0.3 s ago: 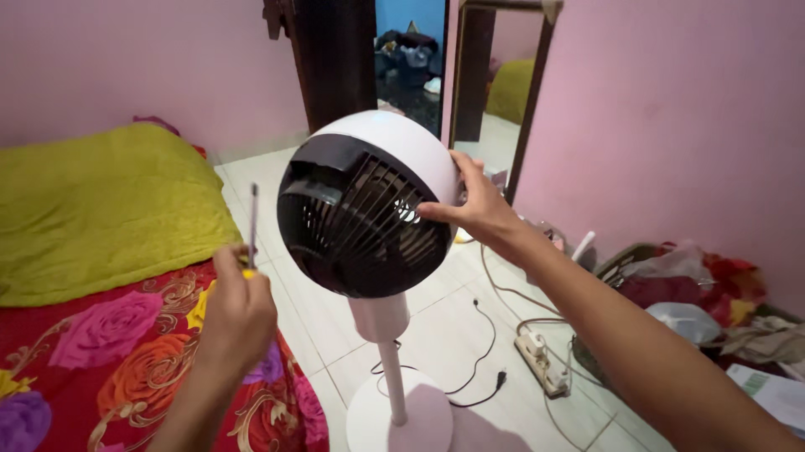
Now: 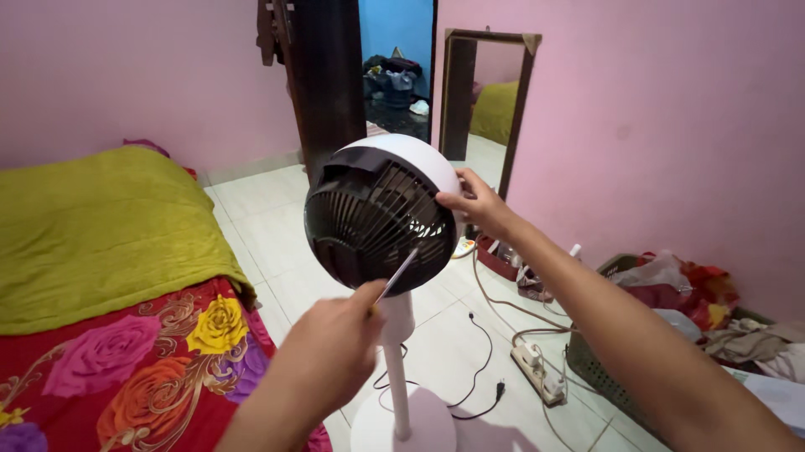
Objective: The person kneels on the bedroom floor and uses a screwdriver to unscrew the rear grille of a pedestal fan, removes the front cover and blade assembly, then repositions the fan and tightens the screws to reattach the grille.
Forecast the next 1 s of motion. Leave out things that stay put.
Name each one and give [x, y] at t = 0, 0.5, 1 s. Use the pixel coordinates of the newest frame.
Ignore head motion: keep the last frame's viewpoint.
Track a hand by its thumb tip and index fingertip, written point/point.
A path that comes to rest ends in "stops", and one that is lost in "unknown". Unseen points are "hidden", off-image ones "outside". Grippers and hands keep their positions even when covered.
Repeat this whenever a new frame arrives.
yellow-handled screwdriver: [386, 289] [416, 246] [417, 245]
left hand: [376, 323]/[384, 293] [404, 278]/[403, 278] [411, 271]/[408, 271]

